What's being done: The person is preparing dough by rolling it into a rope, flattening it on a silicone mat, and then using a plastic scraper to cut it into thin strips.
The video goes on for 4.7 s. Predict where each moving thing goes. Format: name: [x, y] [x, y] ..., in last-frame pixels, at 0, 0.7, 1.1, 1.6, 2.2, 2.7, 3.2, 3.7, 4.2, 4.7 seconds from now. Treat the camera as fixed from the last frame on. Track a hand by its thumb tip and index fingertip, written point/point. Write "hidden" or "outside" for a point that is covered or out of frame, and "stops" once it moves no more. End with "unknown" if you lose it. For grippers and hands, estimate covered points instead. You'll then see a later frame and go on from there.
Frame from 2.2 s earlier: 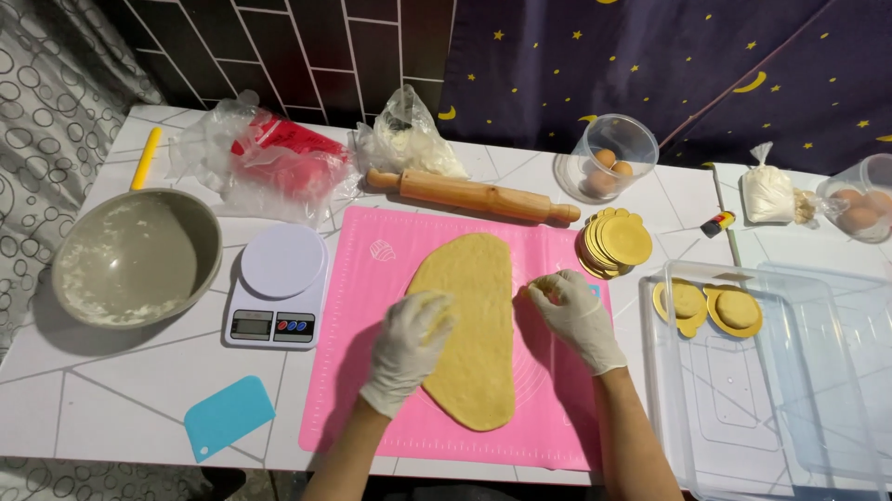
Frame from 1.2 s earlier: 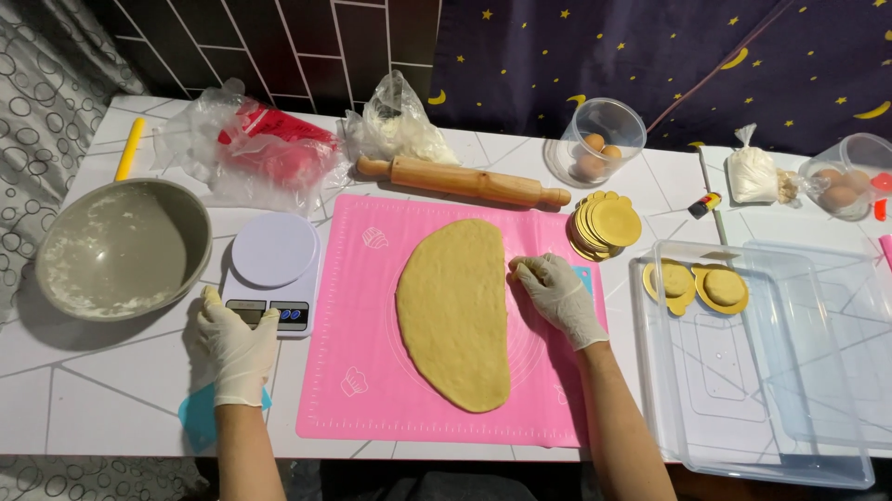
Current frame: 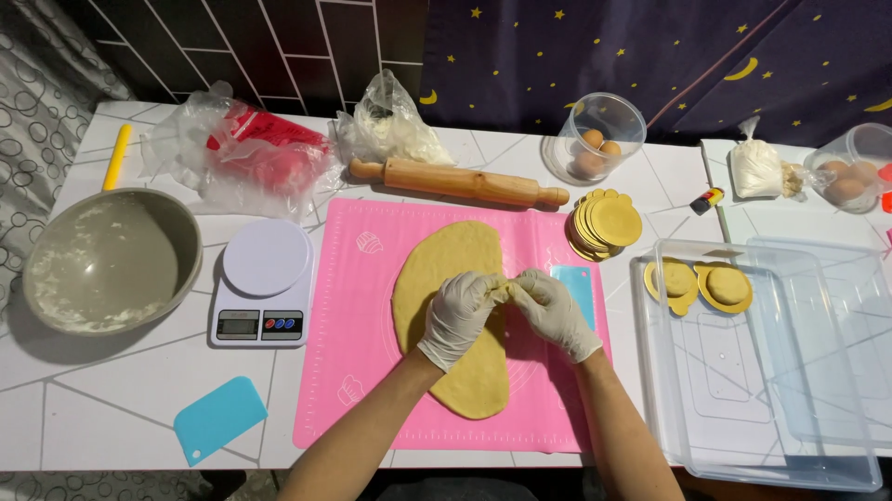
blue plastic dough scraper: [577, 288] [577, 288] [577, 288] [577, 288] [577, 296] [585, 304] [596, 298] [542, 271] [479, 230] [464, 207]
small rounded dough lump: [500, 291] [485, 284] [332, 257] [228, 259] [253, 261] stops
left hand: [511, 296]/[500, 284] [497, 284]/[491, 277] [348, 251]/[337, 238] [258, 254]/[245, 244] [489, 308]/[477, 264] [484, 286]/[471, 241] [489, 298]/[482, 255] [474, 272]/[471, 235] [469, 261]/[472, 224] [465, 261]/[466, 224]
right hand: [505, 287]/[507, 297] [496, 293]/[496, 281] [529, 268]/[523, 263] [554, 257]/[554, 254] [546, 293]/[603, 276] [549, 302]/[594, 284] [577, 281]/[594, 278] [530, 252]/[545, 246] [492, 220]/[502, 219] [489, 213]/[491, 221]

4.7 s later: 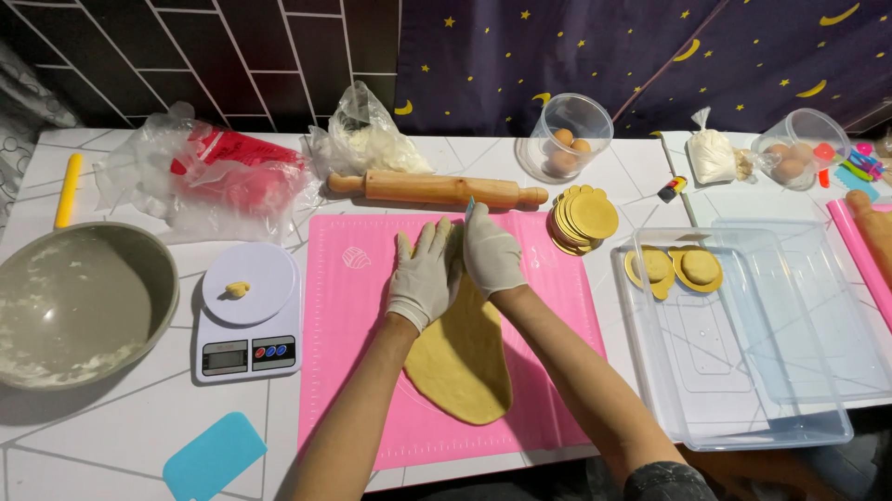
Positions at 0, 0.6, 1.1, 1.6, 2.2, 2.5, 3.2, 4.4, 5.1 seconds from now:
blue plastic dough scraper: [470, 214] [478, 259] [477, 220] [481, 268] [483, 283] [485, 298] [495, 333] [493, 340] [497, 372]
right hand: [477, 218]/[479, 226] [486, 249]/[496, 242] [482, 234]/[486, 211] [491, 282]/[496, 257] [488, 284]/[499, 268] [487, 317]/[489, 294] [510, 360]/[500, 332] [511, 386]/[488, 350] [508, 418]/[497, 406]

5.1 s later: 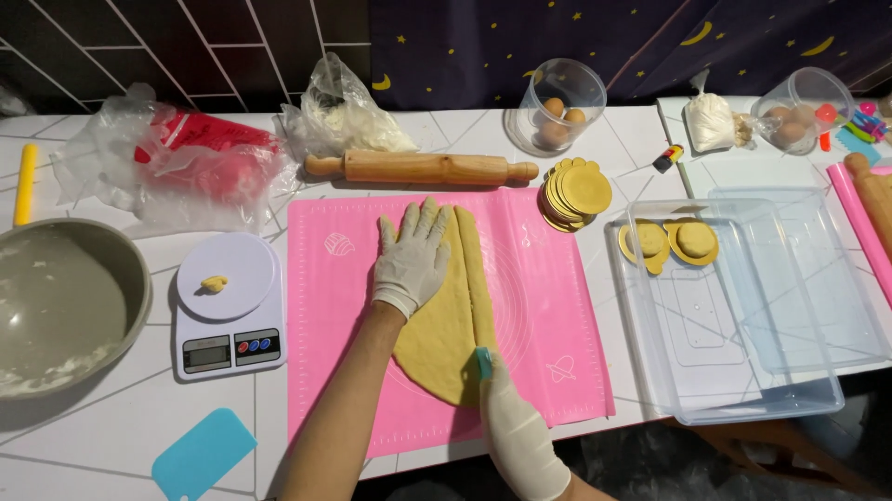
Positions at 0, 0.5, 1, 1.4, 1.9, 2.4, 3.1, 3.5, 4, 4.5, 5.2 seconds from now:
blue plastic dough scraper: [484, 365] [468, 245] [504, 285] [565, 283] [586, 296] stops
long dough strip: [481, 303] [481, 303] [481, 303] [481, 303] [485, 322] [490, 336] [550, 343] [633, 338] [590, 271] [561, 314] [516, 310]
left hand: [443, 247]/[447, 211] [443, 247]/[447, 213] [442, 248]/[446, 213] [442, 248]/[446, 214] [442, 248]/[445, 213] [442, 248]/[446, 212] [506, 317]/[519, 324] [538, 389]/[535, 391] [497, 309]/[498, 310] [535, 407]/[524, 398] [521, 390]/[500, 419]
right hand: [500, 404]/[489, 392] [463, 276]/[457, 251] [504, 274]/[517, 262] [563, 269]/[582, 254] [457, 224]/[460, 207] [475, 241]/[471, 219] [571, 255]/[581, 215] [746, 258]/[783, 196] [699, 190]/[720, 158] [565, 170]/[566, 140] [491, 201]/[488, 185]

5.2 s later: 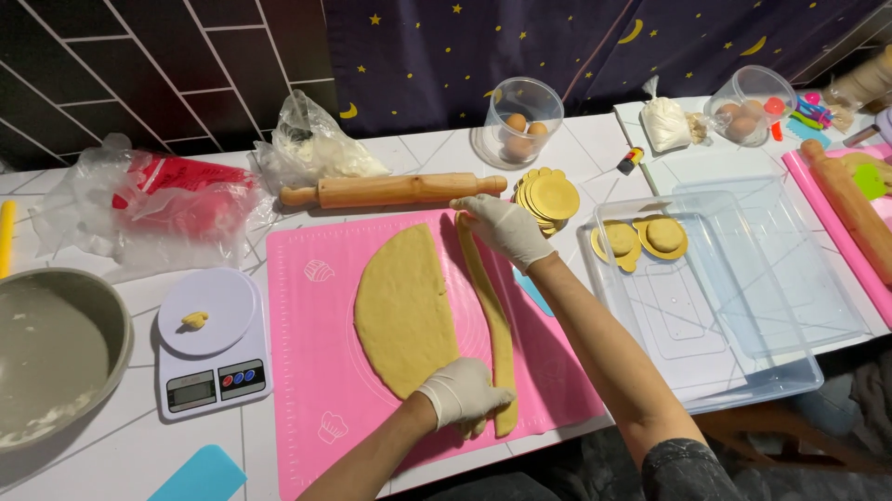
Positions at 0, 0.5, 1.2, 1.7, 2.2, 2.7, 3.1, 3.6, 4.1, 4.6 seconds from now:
blue plastic dough scraper: [532, 291] [539, 280] [550, 254] [469, 230] [446, 230] [524, 244] [529, 258] [536, 266] stops
long dough strip: [495, 317] [501, 336] stops
small dough wedge: hidden hidden hidden hidden [462, 220] [462, 220] [468, 214] [459, 222] [257, 298] hidden
left hand: [507, 395]/[488, 426] [505, 337]/[506, 297] [498, 328]/[496, 294] [496, 328]/[491, 287] [493, 327]/[487, 292] [490, 315]/[487, 284] [467, 235]/[472, 214] [463, 233]/[460, 218] [271, 290]/[256, 279] [240, 284]/[243, 271]
right hand: [463, 215]/[458, 200] [527, 285]/[545, 256] [536, 261]/[541, 250] [476, 231]/[471, 217] [465, 234]/[456, 218] [515, 242]/[531, 227] [515, 242]/[528, 229] [522, 245]/[533, 232] stops

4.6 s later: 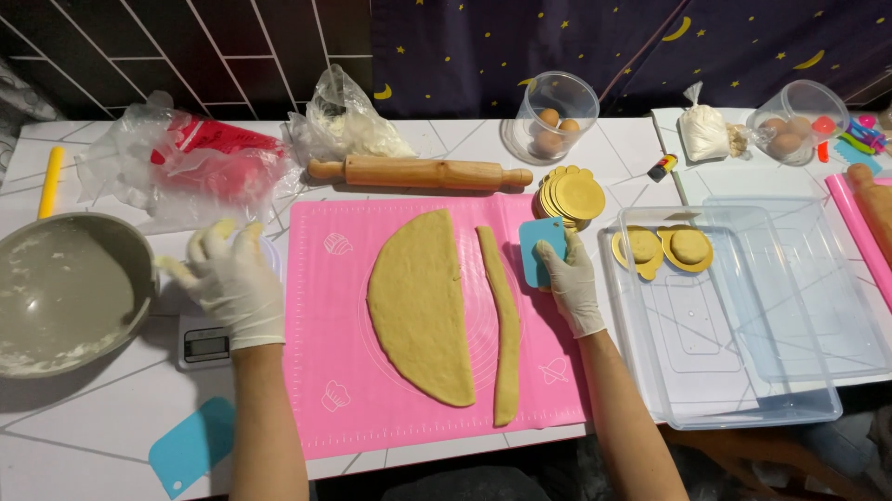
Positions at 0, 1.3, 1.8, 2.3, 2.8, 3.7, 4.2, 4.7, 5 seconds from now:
blue plastic dough scraper: [544, 252] [514, 226] [468, 234] [527, 241] [539, 248] [538, 249] [543, 247] [516, 242] [483, 254]
small rectangular dough piece: hidden hidden hidden [483, 233] [485, 235] [229, 254] [239, 260] stops
left hand: [260, 244]/[265, 231] [463, 266]/[451, 229] [463, 265]/[450, 228] [464, 265]/[450, 228] [487, 238]/[484, 216] [239, 256]/[241, 257] [421, 248]/[413, 227] [467, 275]/[453, 238] [465, 273]/[454, 237]
right hand: [539, 238]/[550, 224] [516, 238]/[518, 224] [479, 241]/[483, 229] [530, 249]/[540, 240] [536, 240]/[552, 230] [536, 238]/[549, 229] [534, 236]/[546, 235] [519, 251]/[522, 237] [499, 261]/[499, 250]

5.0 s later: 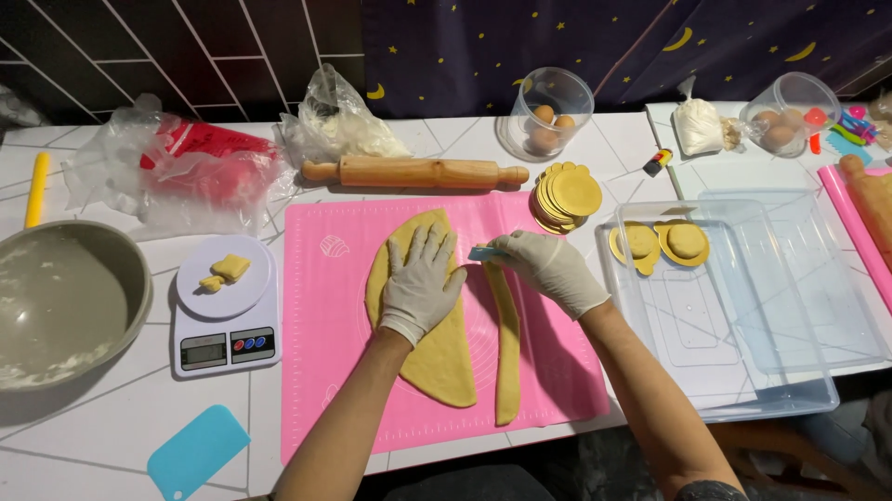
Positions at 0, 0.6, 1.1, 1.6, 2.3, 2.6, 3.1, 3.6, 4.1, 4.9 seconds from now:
blue plastic dough scraper: [482, 253] [525, 254] [539, 247] [537, 249] [535, 251] [536, 251] [535, 252] [536, 251] [537, 251] [500, 272]
small rectangular dough piece: hidden [489, 251] [489, 251] [489, 259] [355, 242] [208, 277] [215, 279] stops
left hand: [464, 272]/[452, 237] [464, 272]/[453, 237] [485, 252]/[475, 229] [487, 269]/[481, 259] [372, 242]/[362, 228] [227, 265]/[219, 275] [286, 234]/[284, 231] [472, 276]/[461, 244] [468, 275]/[462, 244] [459, 272]/[463, 245]
right hand: [498, 259]/[498, 248] [530, 263]/[540, 252] [536, 238]/[553, 225] [536, 239]/[553, 226] [535, 239]/[553, 224] [535, 239]/[549, 224] [534, 239]/[552, 226] [537, 239]/[553, 230] [528, 247]/[536, 236] [514, 280]/[509, 270]

